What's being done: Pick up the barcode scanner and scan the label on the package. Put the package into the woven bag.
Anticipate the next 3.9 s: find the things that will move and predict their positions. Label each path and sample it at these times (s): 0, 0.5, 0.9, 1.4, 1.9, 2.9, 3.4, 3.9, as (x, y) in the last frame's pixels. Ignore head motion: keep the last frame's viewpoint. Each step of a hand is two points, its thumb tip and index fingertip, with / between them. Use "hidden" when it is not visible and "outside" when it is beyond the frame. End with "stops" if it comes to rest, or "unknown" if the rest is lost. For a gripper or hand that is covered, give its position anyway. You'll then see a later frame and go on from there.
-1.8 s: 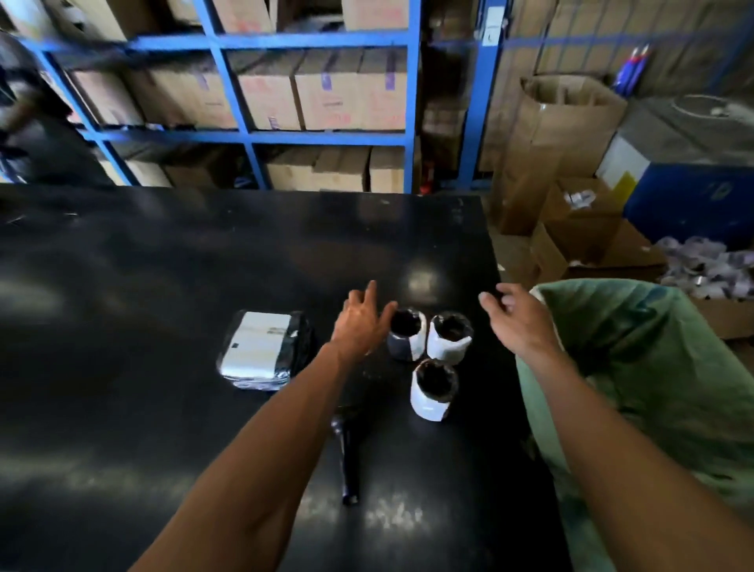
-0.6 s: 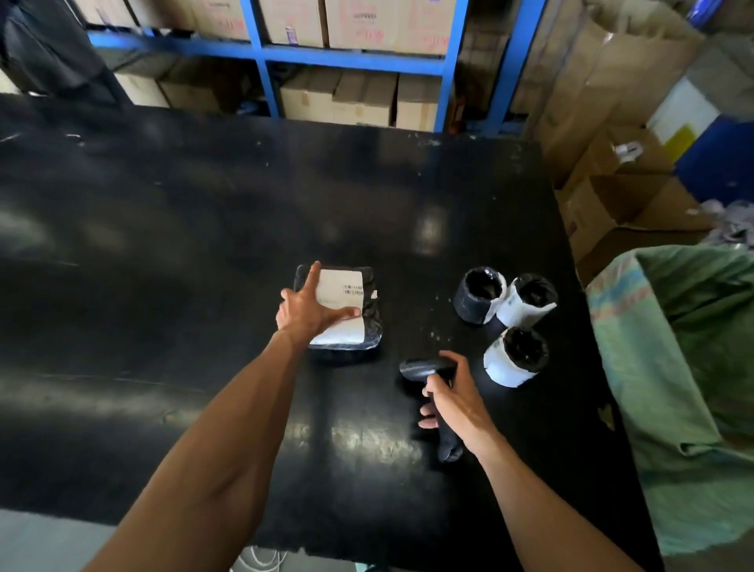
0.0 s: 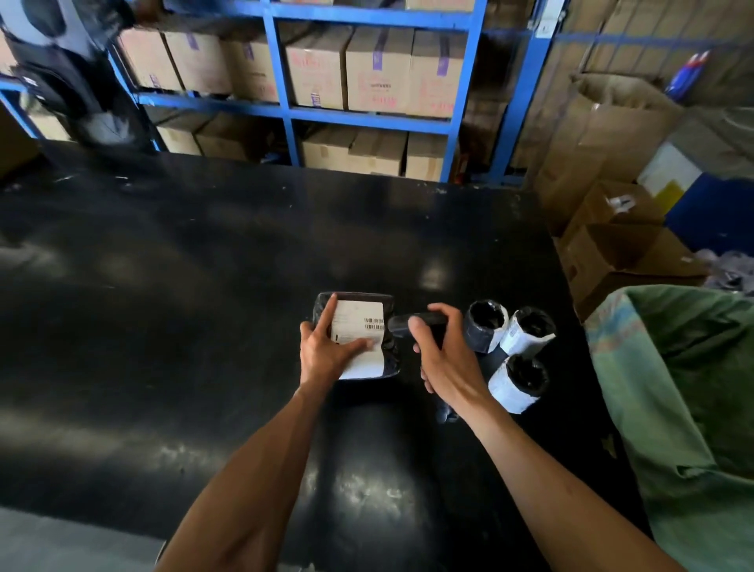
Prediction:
black-wrapped flat package with white label: (356, 336) (355, 331) (350, 329) (347, 344) (371, 345) outside (667, 368) (632, 369)
black handheld barcode scanner: (431, 348) (423, 336) (427, 337) (436, 429) (428, 426) stops
left hand: (373, 342)/(334, 296) (373, 336)/(332, 291) (369, 331)/(327, 286) (361, 346)/(322, 298) (388, 351)/(352, 302) (702, 308)/(649, 284) (670, 333)/(629, 297) (665, 336)/(625, 300)
right hand: (413, 319)/(423, 308) (417, 301)/(421, 299) (418, 304)/(426, 297) (419, 393)/(437, 392) (429, 378)/(455, 356) (751, 339)/outside (654, 368)/(669, 339) (618, 380)/(641, 342)

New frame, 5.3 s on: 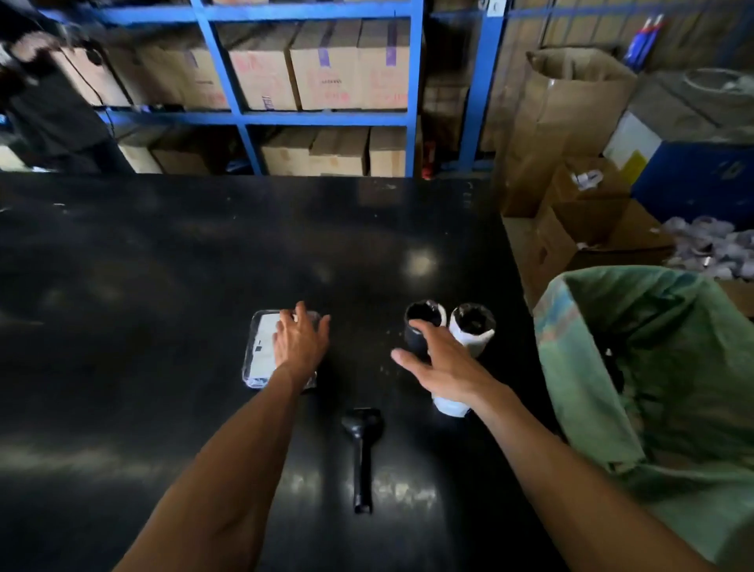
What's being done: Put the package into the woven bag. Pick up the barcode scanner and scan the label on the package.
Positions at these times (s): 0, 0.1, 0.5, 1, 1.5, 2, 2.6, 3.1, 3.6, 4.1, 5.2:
black-wrapped flat package with white label: (278, 349) (281, 351) (287, 356) (288, 357) (281, 344) (270, 331) (262, 337) (260, 371) (304, 387) (440, 361) (622, 429)
black handheld barcode scanner: (362, 448) (362, 448) (356, 457) (361, 396) (332, 341) (321, 334) (334, 347) (391, 439) (386, 454) stops
left hand: (326, 320)/(299, 310) (313, 335)/(286, 321) (296, 361)/(256, 326) (291, 352)/(259, 316) (286, 351)/(251, 306) (281, 338)/(231, 290) (275, 343)/(223, 297) (273, 373)/(226, 332) (314, 391)/(278, 341) (418, 322)/(416, 300) (616, 346)/(574, 311)
right hand: (395, 351)/(412, 323) (367, 381)/(388, 351) (326, 448)/(367, 401) (343, 386)/(349, 375) (302, 313)/(321, 305) (288, 302)/(311, 293) (299, 319)/(322, 309) (359, 415)/(386, 404) (360, 405)/(397, 372) (431, 383)/(471, 310) (616, 437)/(612, 383)

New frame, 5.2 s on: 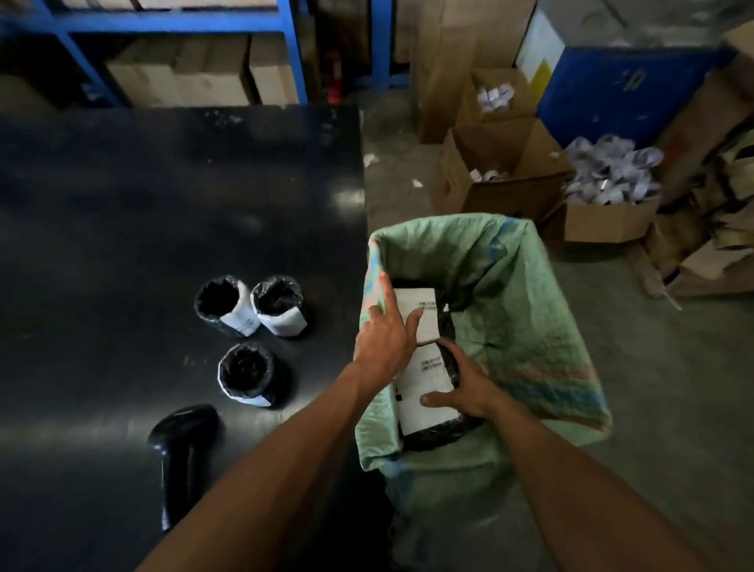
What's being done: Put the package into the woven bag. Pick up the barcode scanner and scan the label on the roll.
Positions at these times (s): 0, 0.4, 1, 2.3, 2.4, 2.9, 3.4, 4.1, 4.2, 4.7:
black handheld barcode scanner: (180, 454) (180, 454) (180, 454) (201, 446) (199, 434) (143, 377) (146, 364) (119, 353) (96, 360) (69, 366)
black-wrapped roll with white label: (250, 375) (250, 375) (250, 375) (171, 335) (142, 323) (70, 321) (63, 333) (40, 316) (35, 315) (29, 328)
left hand: (418, 310)/(379, 273) (419, 316)/(382, 276) (401, 320)/(375, 275) (150, 308)/(175, 290) (118, 293)/(144, 280) (39, 294)/(89, 312) (33, 296)/(76, 306) (62, 348)/(57, 284) (56, 353)/(55, 287) (57, 360)/(52, 296)
right hand: (418, 404)/(439, 339) (423, 424)/(448, 352) (420, 360)/(433, 338) (163, 455)/(163, 446) (153, 451)/(157, 439) (57, 399)/(104, 345) (65, 378)/(103, 324) (32, 368)/(58, 316) outside/(23, 323) outside

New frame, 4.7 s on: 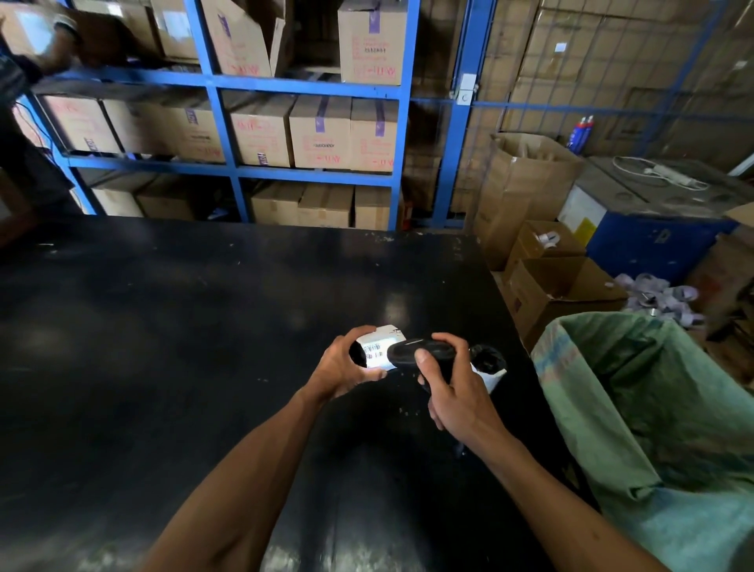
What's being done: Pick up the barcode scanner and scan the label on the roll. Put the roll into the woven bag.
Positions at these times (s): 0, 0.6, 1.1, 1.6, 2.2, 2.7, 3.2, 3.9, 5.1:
black handheld barcode scanner: (431, 373) (468, 425) (472, 486) (460, 483) (460, 483) (460, 483) (460, 483) (460, 483) (471, 381)
black-wrapped roll with white label: (377, 349) (379, 354) (420, 371) (551, 336) (662, 383) (601, 397) (604, 407) stops
black-wrapped roll with white label: (442, 364) (442, 364) (442, 364) (442, 364) (442, 364) (442, 364) (442, 364) (446, 367) (403, 362)
left hand: (386, 376)/(378, 331) (386, 380)/(375, 335) (424, 400)/(414, 353) (566, 378)/(521, 317) (613, 357)/(568, 331) (593, 355)/(565, 322) (601, 358)/(564, 329) (463, 373)/(450, 327) (388, 377)/(407, 342)
right hand: (420, 353)/(430, 337) (453, 407)/(476, 399) (463, 455)/(489, 449) (554, 327)/(568, 329) (651, 388)/(681, 367) (596, 411)/(611, 389) (598, 407)/(611, 404) (518, 411)/(515, 401) (466, 374)/(470, 353)

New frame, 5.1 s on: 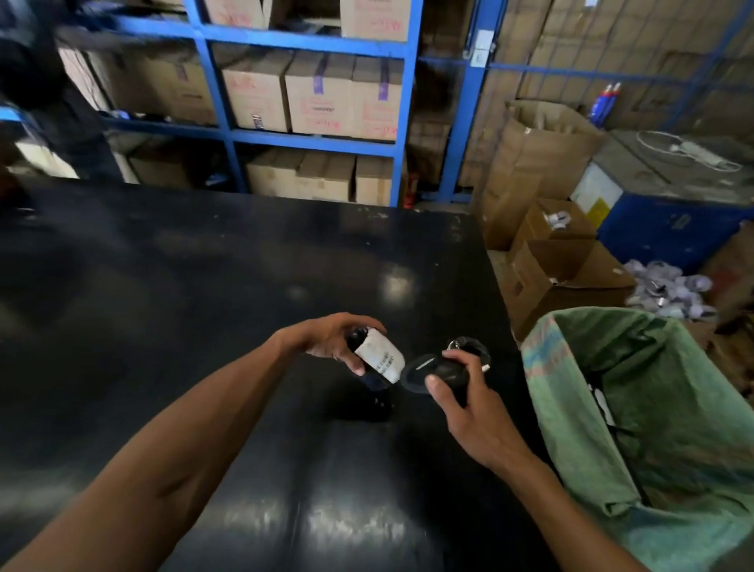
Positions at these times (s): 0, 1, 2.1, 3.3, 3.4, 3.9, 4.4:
black handheld barcode scanner: (441, 384) (449, 432) (460, 453) (460, 453) (460, 453) (460, 453) (465, 475)
black-wrapped roll with white label: (375, 356) (374, 355) (654, 371) (620, 441) stops
black-wrapped roll with white label: (470, 354) (470, 354) (470, 354) (470, 354) (470, 354) (470, 354) (435, 371)
left hand: (355, 373)/(380, 336) (361, 381)/(378, 338) (616, 384)/(571, 327) (604, 366)/(564, 334) (596, 356)/(561, 329) (485, 372)/(490, 334) (444, 378)/(437, 342)
right hand: (431, 380)/(439, 357) (426, 428)/(448, 403) (652, 373)/(680, 354) (613, 412)/(625, 408) (621, 385)/(629, 377) (516, 418)/(516, 399) (457, 471)/(466, 434)

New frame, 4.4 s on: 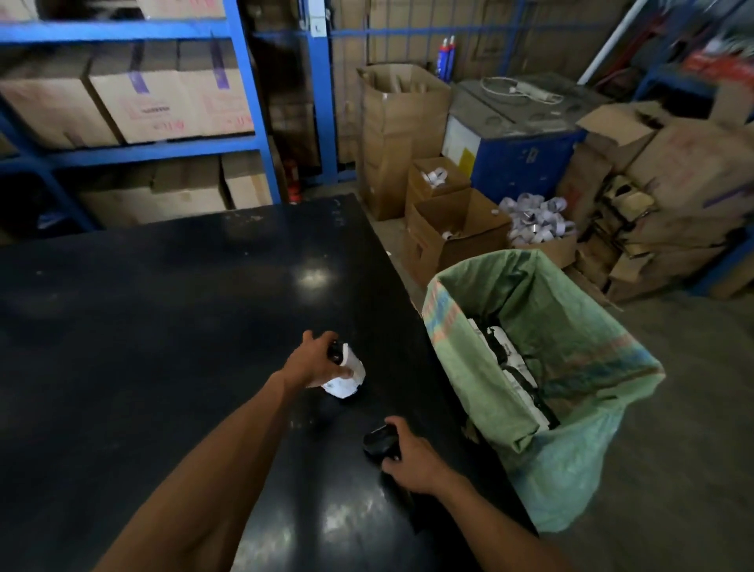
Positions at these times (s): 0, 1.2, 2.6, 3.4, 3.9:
black handheld barcode scanner: (394, 462) (375, 363) (406, 446) (421, 433) (421, 433)
black-wrapped roll with white label: (342, 369) (315, 350) (345, 391) (552, 342) (540, 398)
left hand: (350, 375)/(336, 340) (323, 380)/(309, 329) (353, 416)/(336, 366) (498, 324)/(446, 304) (490, 331)/(456, 300)
right hand: (383, 464)/(386, 421) (351, 356)/(366, 322) (386, 445)/(412, 412) (548, 346)/(558, 319) (530, 401)/(537, 367)

